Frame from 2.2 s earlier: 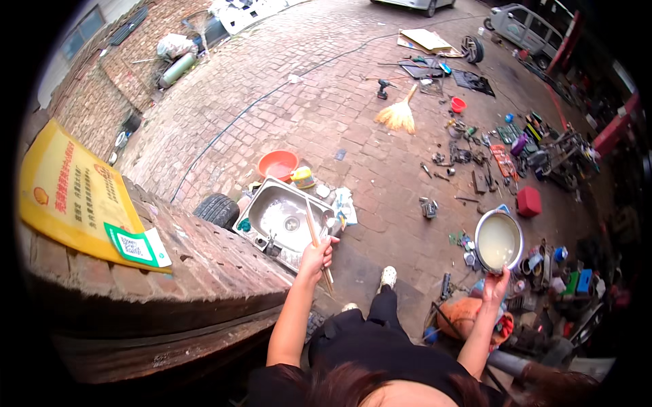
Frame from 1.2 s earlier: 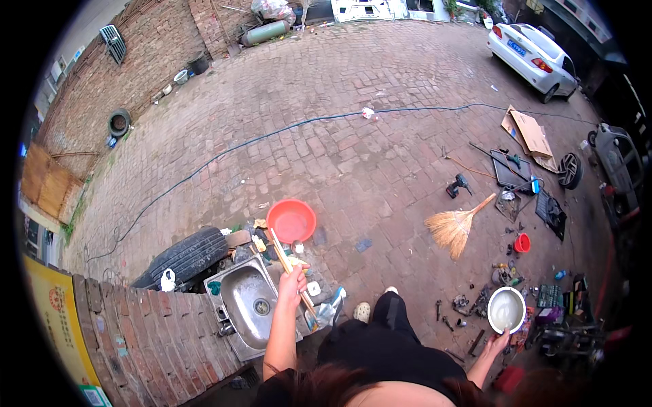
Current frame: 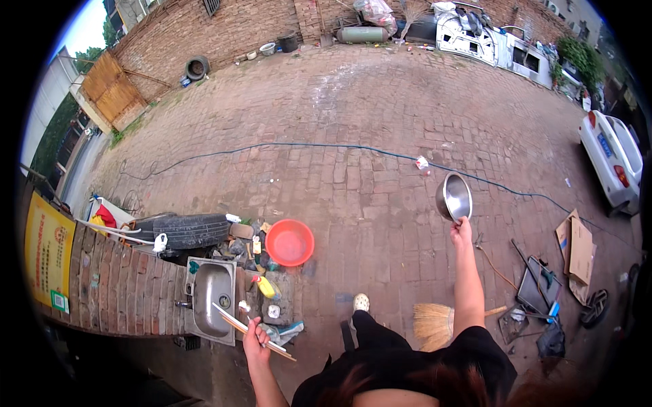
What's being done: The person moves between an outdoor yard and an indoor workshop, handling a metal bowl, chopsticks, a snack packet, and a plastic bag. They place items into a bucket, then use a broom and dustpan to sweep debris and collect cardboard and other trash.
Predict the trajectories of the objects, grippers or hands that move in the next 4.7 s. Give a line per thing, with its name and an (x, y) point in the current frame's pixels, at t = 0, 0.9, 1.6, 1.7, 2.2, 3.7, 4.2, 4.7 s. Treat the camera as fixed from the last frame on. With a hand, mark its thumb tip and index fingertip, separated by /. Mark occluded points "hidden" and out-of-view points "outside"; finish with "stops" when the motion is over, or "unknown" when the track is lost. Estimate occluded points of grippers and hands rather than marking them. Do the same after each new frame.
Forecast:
large steel bowl: (454, 197) (254, 319) (126, 362) (125, 362) (106, 356) hidden hidden hidden
chopsticks and spoon bunch: (253, 333) outside outside outside (112, 365) hidden hidden hidden
left hand: (249, 321)/(257, 320) outside outside outside (107, 361)/(110, 362) unknown
right hand: (458, 217)/(461, 217) (277, 315)/(278, 314) (138, 356)/(138, 357) (136, 357)/(136, 357) (113, 350)/(113, 349) unknown

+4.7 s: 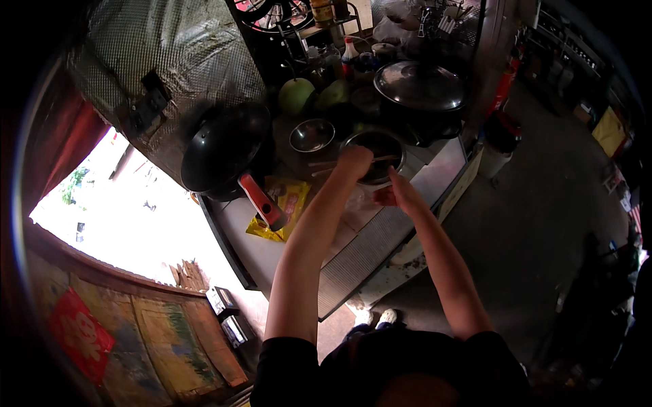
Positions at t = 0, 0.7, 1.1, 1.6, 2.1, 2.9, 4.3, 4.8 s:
yellow snack packet: (280, 209) (280, 209) (280, 209) (269, 224) (331, 271) (475, 231) (424, 226) (481, 239)
small steel bowl: (312, 135) (312, 135) (312, 135) (312, 135) (312, 135) (298, 137) (383, 342) hidden
left hand: (362, 165)/(363, 163) (360, 164)/(357, 149) (297, 207)/(285, 195) (257, 240)/(251, 237) (310, 297)/(307, 287) (293, 105)/(288, 110) (404, 352)/(400, 349) (421, 280)/(414, 281)
right hand: (391, 167)/(380, 181) (401, 172)/(391, 180) (448, 251)/(430, 256) (410, 268)/(394, 276) (377, 298)/(356, 287) (489, 245)/(484, 234) (440, 204)/(429, 217) (487, 209)/(469, 213)

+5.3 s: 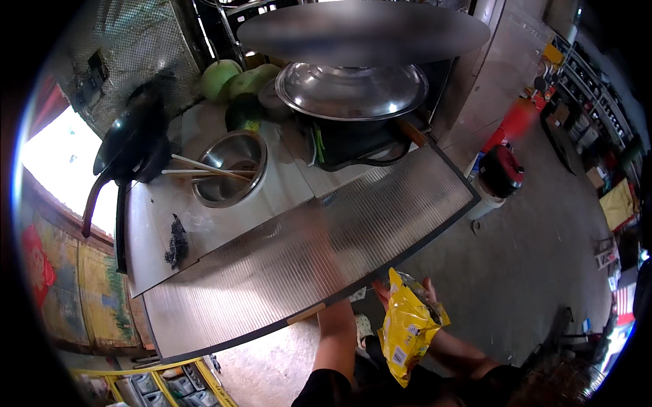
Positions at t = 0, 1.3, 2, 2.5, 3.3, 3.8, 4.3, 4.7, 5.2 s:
yellow snack packet: (410, 324) (452, 296) (530, 351) (577, 329) (605, 273) (614, 263) (620, 281) (625, 294) hidden
left hand: (340, 280)/(330, 278) (375, 315)/(380, 304) (500, 343)/(496, 342) (550, 304)/(550, 302) (600, 265)/(599, 266) (612, 256)/(611, 257) (621, 277)/(619, 278) (624, 291)/(622, 292) unknown
right hand: (427, 277)/(384, 279) (463, 320)/(458, 304) (529, 382)/(533, 366) (572, 341)/(570, 338) (611, 279)/(611, 278) (617, 269)/(616, 271) (621, 286)/(620, 287) (627, 298)/(626, 299) unknown

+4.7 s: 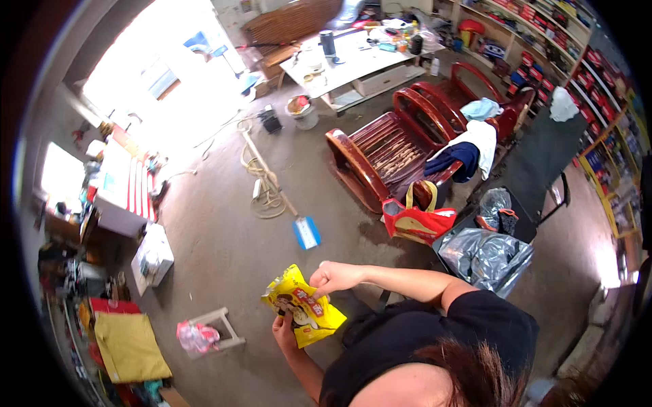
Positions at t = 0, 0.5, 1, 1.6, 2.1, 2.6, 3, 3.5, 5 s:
yellow snack packet: (304, 306) (271, 172) (272, 121) (297, 108) (297, 122) (302, 120) (297, 117) (303, 123) (297, 129)
white plastic bucket: (303, 112) (303, 112) (303, 112) (303, 112) (299, 116) (299, 127) (298, 127) (289, 122) (289, 122)
clear plastic trash bag: (300, 106) (300, 106) (300, 106) (300, 106) (294, 108) (294, 119) (292, 119) (286, 111) (289, 114)
left hand: (287, 311)/(289, 307) (258, 175)/(261, 174) (258, 124)/(261, 125) (282, 116)/(286, 118) (289, 123)/(285, 125) (290, 138)/(288, 139) (284, 138)/(284, 138) (283, 127)/(283, 128) (275, 132)/(275, 133)
right hand: (315, 297)/(323, 295) (282, 161)/(283, 164) (283, 108)/(283, 111) (305, 101)/(306, 103) (304, 116)/(306, 117) (308, 114)/(309, 115) (299, 115)/(300, 115) (301, 122)/(303, 124) (312, 120)/(313, 123)

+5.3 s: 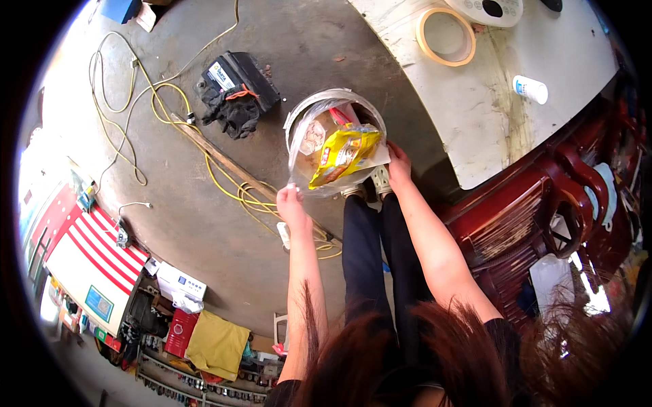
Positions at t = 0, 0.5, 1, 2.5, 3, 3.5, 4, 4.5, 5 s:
yellow snack packet: (344, 156) (330, 158) (328, 155) (331, 201) (275, 318) (295, 374) (353, 392) (412, 382) (447, 372)
clear plastic trash bag: (335, 146) (339, 150) (338, 150) (315, 249) outside outside (353, 405) outside (450, 393)
left hand: (289, 185)/(289, 186) (315, 109)/(307, 107) (309, 119)/(314, 113) (261, 244)/(263, 236) (291, 344)/(290, 338) (313, 393)/(296, 394) (351, 401)/(346, 403) (404, 395)/(403, 395) (440, 383)/(440, 382)
right hand: (388, 145)/(385, 140) (380, 150)/(381, 150) (368, 122)/(372, 110) (423, 185)/(413, 173) (305, 363)/(295, 359) (310, 394)/(307, 392) outside (372, 406)/(371, 406) (391, 394)/(390, 393)

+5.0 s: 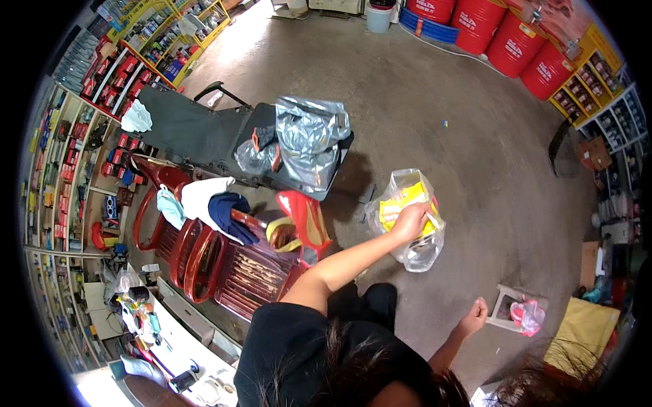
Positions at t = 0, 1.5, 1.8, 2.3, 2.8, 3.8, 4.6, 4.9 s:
yellow snack packet: (406, 209) (288, 31) (262, 29) (225, 33) (204, 32) (190, 32) (203, 10) outside
clear plastic trash bag: (410, 221) (295, 30) (264, 27) (228, 32) (207, 31) (192, 31) (205, 9) outside
left hand: (428, 216)/(428, 215) (287, 30)/(287, 29) (254, 28)/(253, 27) (220, 33)/(219, 32) (201, 33)/(200, 33) (187, 33)/(188, 34) (200, 11)/(199, 12) outside
right hand: (478, 302)/(477, 300) outside outside outside outside outside outside outside

